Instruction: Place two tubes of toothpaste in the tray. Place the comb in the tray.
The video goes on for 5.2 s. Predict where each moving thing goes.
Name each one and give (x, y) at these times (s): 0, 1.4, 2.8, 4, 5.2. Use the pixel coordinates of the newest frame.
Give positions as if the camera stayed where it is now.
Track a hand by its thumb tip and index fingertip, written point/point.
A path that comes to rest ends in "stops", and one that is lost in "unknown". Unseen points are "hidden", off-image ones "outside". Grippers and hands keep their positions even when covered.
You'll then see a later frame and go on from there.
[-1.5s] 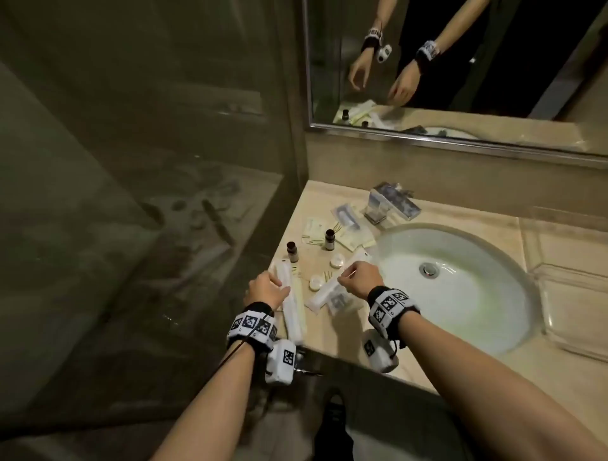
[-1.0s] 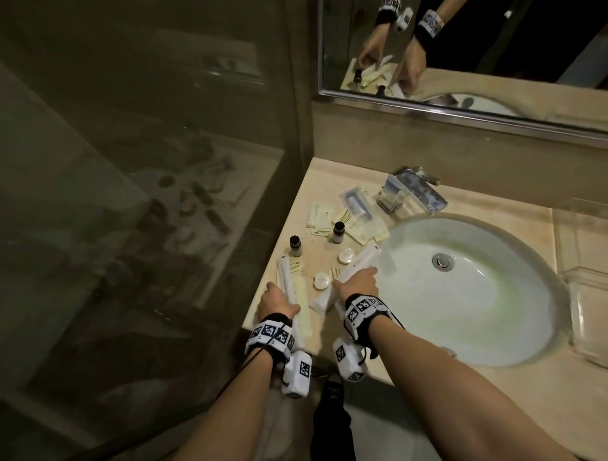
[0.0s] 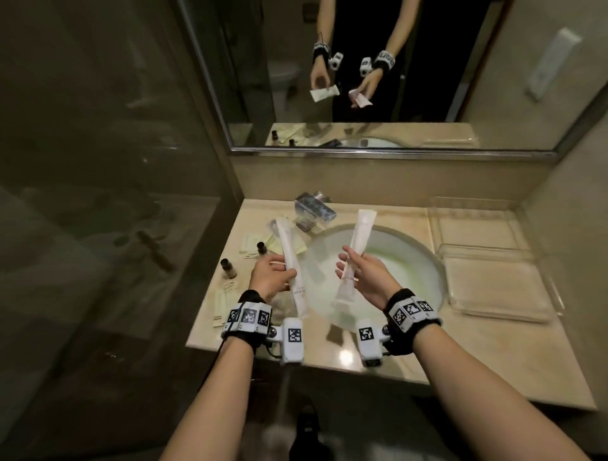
long white toothpaste packet: (292, 266) (425, 241) (490, 307) (498, 305) (498, 305)
long white toothpaste packet: (354, 257) (494, 294) hidden hidden hidden
left hand: (294, 275)/(287, 263) (434, 238)/(430, 233) (468, 292)/(474, 287) (407, 280)/(406, 278) (243, 306)/(224, 303)
right hand: (347, 250)/(341, 253) (500, 292)/(489, 287) (527, 298)/(516, 293) (457, 259)/(449, 256) (278, 276)/(277, 274)

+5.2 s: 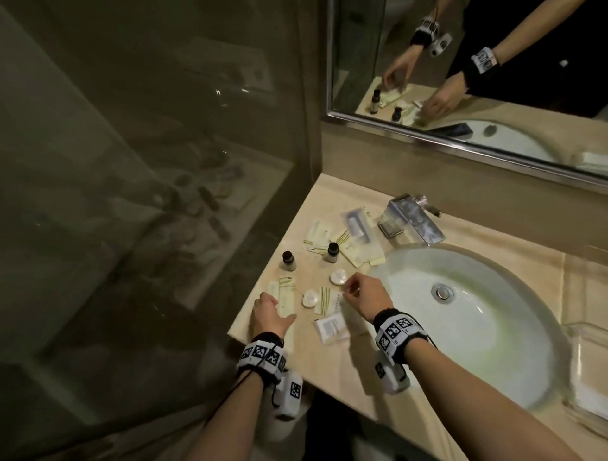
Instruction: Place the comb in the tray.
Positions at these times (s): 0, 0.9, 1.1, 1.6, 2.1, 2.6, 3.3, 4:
long pale yellow comb packet: (286, 300) (263, 281) (269, 268) (316, 239) (429, 236) (581, 320) outside outside
long pale yellow comb packet: (371, 242) (370, 240) (370, 240) (382, 210) (464, 213) outside outside outside
left hand: (298, 316)/(277, 305) (267, 281)/(258, 278) (274, 269)/(263, 265) (321, 238)/(311, 230) (442, 230)/(445, 214) outside/(595, 316) outside outside
right hand: (345, 293)/(345, 290) (380, 259)/(392, 257) (380, 260)/(382, 259) (397, 223)/(395, 217) (501, 246)/(494, 234) outside outside outside

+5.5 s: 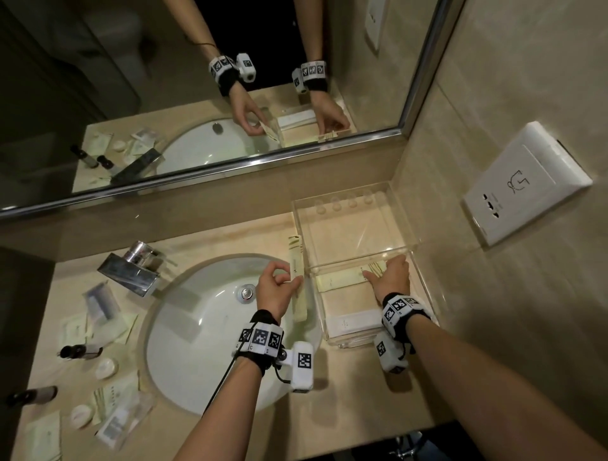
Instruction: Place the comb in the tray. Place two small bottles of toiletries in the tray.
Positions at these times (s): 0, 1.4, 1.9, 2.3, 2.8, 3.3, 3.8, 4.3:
long pale yellow comb packet: (298, 278) (355, 275) stops
small dark bottle with black cap: (33, 396) (33, 396) (33, 396) (33, 396) (33, 396) (33, 396) (26, 395) (31, 318)
small dark bottle with black cap: (81, 352) (81, 352) (81, 352) (81, 352) (81, 352) (81, 352) (79, 348) (72, 301)
left hand: (302, 278)/(292, 272) (328, 292)/(336, 285) (326, 293)/(334, 286) (254, 290)/(258, 289) (118, 368)/(120, 363) (30, 412)/(3, 421) (30, 392)/(21, 393) (9, 322)/(22, 306)
right hand: (364, 274)/(392, 263) (375, 274)/(391, 268) (381, 273)/(392, 267) (303, 249)/(305, 245) (176, 314)/(179, 311) (73, 368)/(79, 353) (64, 365)/(62, 351) (59, 307)/(55, 295)

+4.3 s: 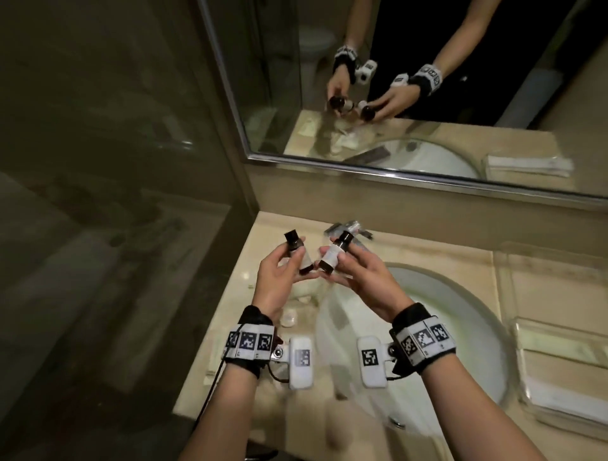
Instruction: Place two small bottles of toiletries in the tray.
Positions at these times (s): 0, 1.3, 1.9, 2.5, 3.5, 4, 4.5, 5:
small dark bottle with black cap: (299, 252) (587, 345) (587, 354) outside outside outside outside outside
small dark bottle with black cap: (335, 252) outside outside hidden outside outside outside outside
left hand: (302, 249)/(305, 240) outside/(588, 341) outside/(582, 349) outside outside outside outside outside
right hand: (339, 254)/(330, 242) outside outside outside outside outside outside outside

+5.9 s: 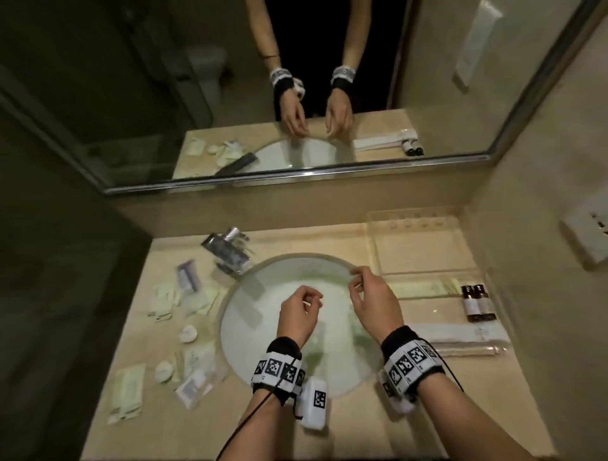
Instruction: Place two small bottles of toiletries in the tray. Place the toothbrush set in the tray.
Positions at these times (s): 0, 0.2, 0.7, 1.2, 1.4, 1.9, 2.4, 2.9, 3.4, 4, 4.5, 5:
clear packet with blue-handled toiletry set: (190, 281) (190, 281) (190, 281) (191, 284) (191, 283) (205, 272) (273, 257) (425, 283) (422, 310) stops
small clear packet with white contents: (196, 387) (196, 387) (196, 387) (193, 385) (199, 379) (195, 365) (242, 321) (352, 300) (369, 307) (392, 294) (430, 291) (441, 301)
left hand: (316, 300)/(322, 299) (238, 315)/(243, 314) (136, 367)/(139, 363) (190, 374)/(183, 357) (196, 381)/(186, 362) (185, 362)/(182, 360) (234, 308)/(225, 299) (345, 288)/(359, 287) (364, 293)/(378, 292) (392, 285)/(378, 271) (430, 276)/(438, 290) (432, 291)/(433, 284)
right hand: (354, 284)/(352, 274) (274, 298)/(271, 289) (192, 314)/(196, 309) (196, 300)/(205, 291) (195, 294)/(199, 294) (198, 275)/(194, 278) (296, 239)/(290, 244) (458, 269)/(452, 270) (455, 294)/(452, 293) (447, 285)/(448, 285) (461, 287)/(452, 280) (467, 293)/(466, 277)

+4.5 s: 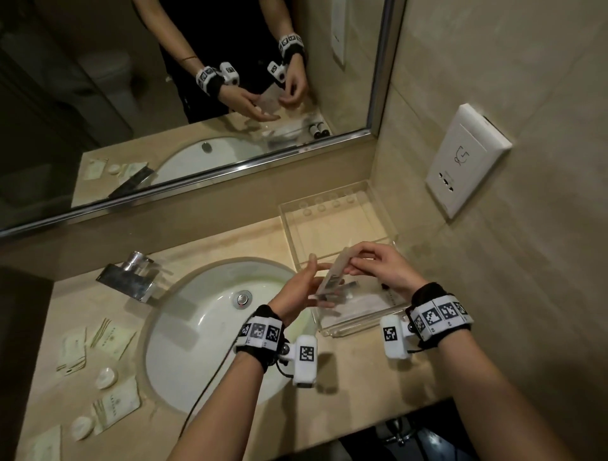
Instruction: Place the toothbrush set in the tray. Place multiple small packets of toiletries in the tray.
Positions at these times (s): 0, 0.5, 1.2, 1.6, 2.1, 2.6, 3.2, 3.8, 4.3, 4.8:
small clear packet with white contents: (334, 273) (350, 279) (353, 288) (350, 288) (356, 285) (355, 285) (343, 290) (352, 283) (352, 283) hidden
left hand: (322, 261)/(336, 271) (333, 272)/(335, 265) (322, 297)/(331, 288) (323, 305)/(332, 288) (343, 303)/(349, 285) (339, 305)/(347, 286) (324, 311)/(331, 287) (217, 314)/(223, 308) (58, 441)/(66, 432) outside
right hand: (354, 263)/(347, 259) (362, 268)/(362, 252) (359, 292)/(363, 267) (350, 302)/(353, 274) (377, 292)/(374, 272) (384, 292)/(372, 282) (350, 295)/(343, 275) (244, 298)/(246, 289) (91, 392)/(91, 382) (114, 417)/(119, 383)

